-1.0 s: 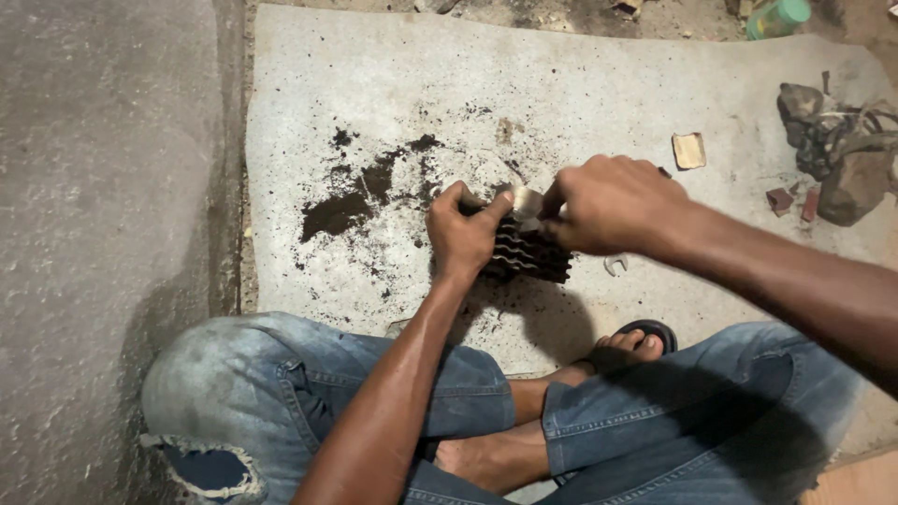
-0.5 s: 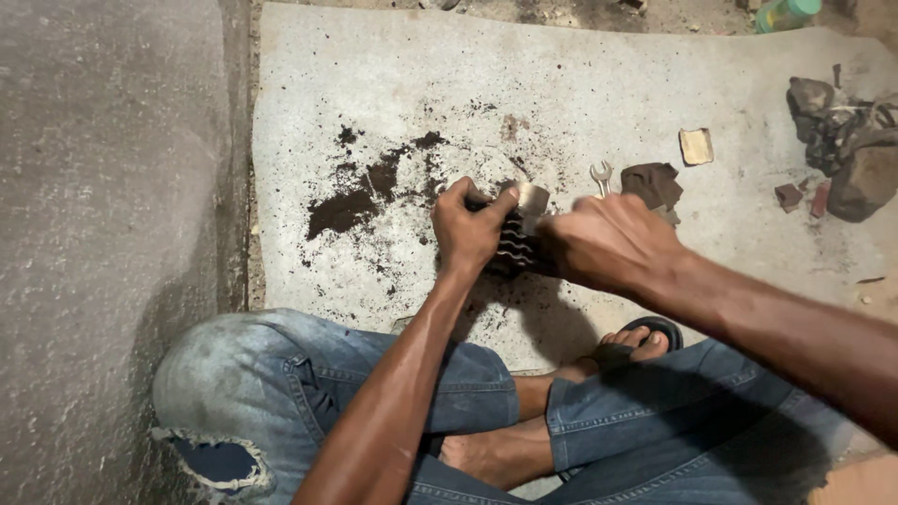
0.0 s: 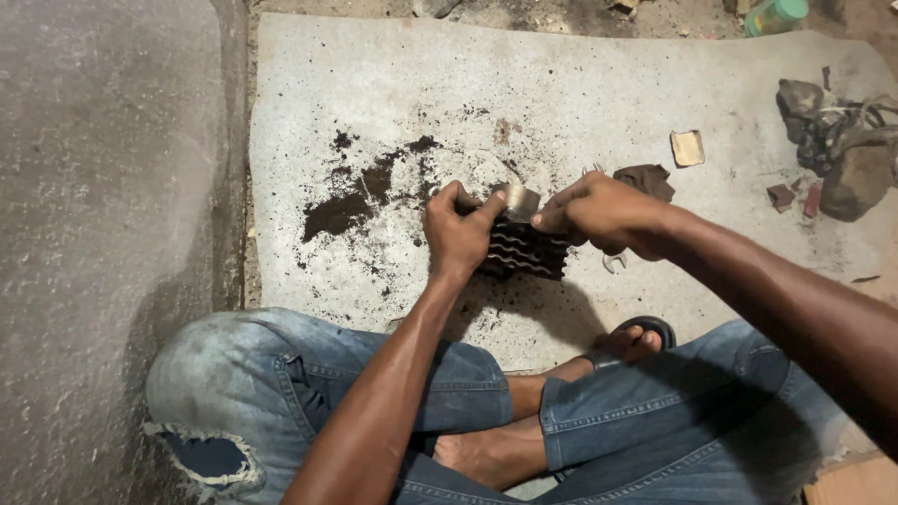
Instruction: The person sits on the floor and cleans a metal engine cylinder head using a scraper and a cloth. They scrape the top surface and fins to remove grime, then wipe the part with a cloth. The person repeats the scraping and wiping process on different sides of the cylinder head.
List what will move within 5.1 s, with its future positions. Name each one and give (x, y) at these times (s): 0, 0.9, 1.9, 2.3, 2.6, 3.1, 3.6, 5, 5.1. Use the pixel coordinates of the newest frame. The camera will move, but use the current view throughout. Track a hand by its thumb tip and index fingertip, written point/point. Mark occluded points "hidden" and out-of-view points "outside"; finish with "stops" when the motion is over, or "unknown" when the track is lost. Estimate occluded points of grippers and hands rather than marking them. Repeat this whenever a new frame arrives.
finned metal cylinder head: (521, 238) (517, 239) (519, 237) (523, 239) (524, 241) (518, 242) (513, 243) (507, 183) (517, 157)
flat metal scraper blade: hidden hidden (561, 223) (592, 226) (603, 240) (636, 253) (737, 248) stops
left hand: (498, 196)/(477, 215) (495, 199)/(473, 218) (499, 195)/(478, 217) (501, 197)/(478, 218) (505, 197)/(478, 218) (489, 194)/(478, 216) (487, 206)/(486, 229) (471, 191)/(480, 154) (487, 170)/(491, 126)
right hand: (543, 222)/(544, 233) (533, 214)/(555, 225) (560, 245)/(565, 246) (571, 243)/(577, 244) (577, 243)/(580, 244) (607, 254)/(604, 237) (580, 231)/(561, 271) (533, 217)/(547, 145) (542, 192)/(568, 116)

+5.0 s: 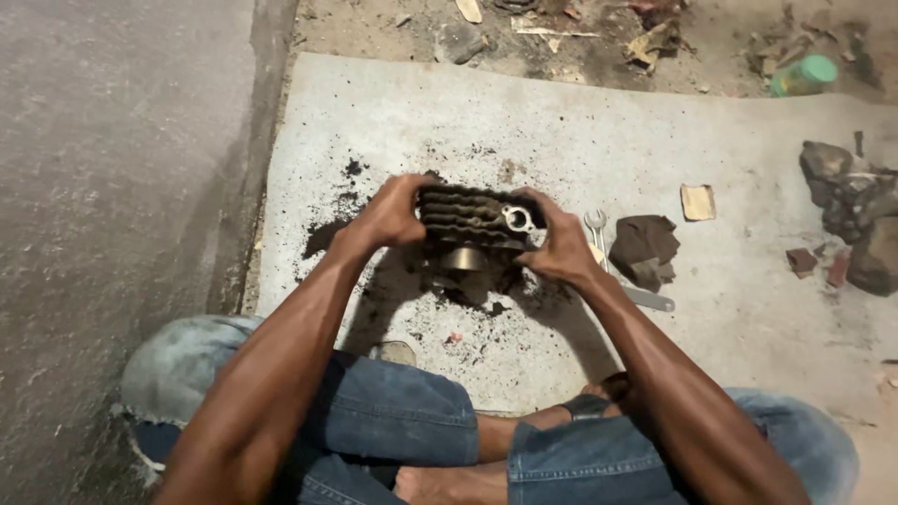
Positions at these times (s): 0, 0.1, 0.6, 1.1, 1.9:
finned metal cylinder head: (476, 224) (478, 199) (461, 227) (478, 174) (465, 197)
left hand: (440, 231)/(451, 196) (448, 211)/(453, 171) (411, 239)/(423, 196) (417, 179)/(430, 120) (426, 205)/(418, 163)
right hand: (502, 259)/(515, 189) (504, 235)/(527, 162) (498, 257)/(500, 198) (516, 204)/(552, 141) (523, 226)/(529, 167)

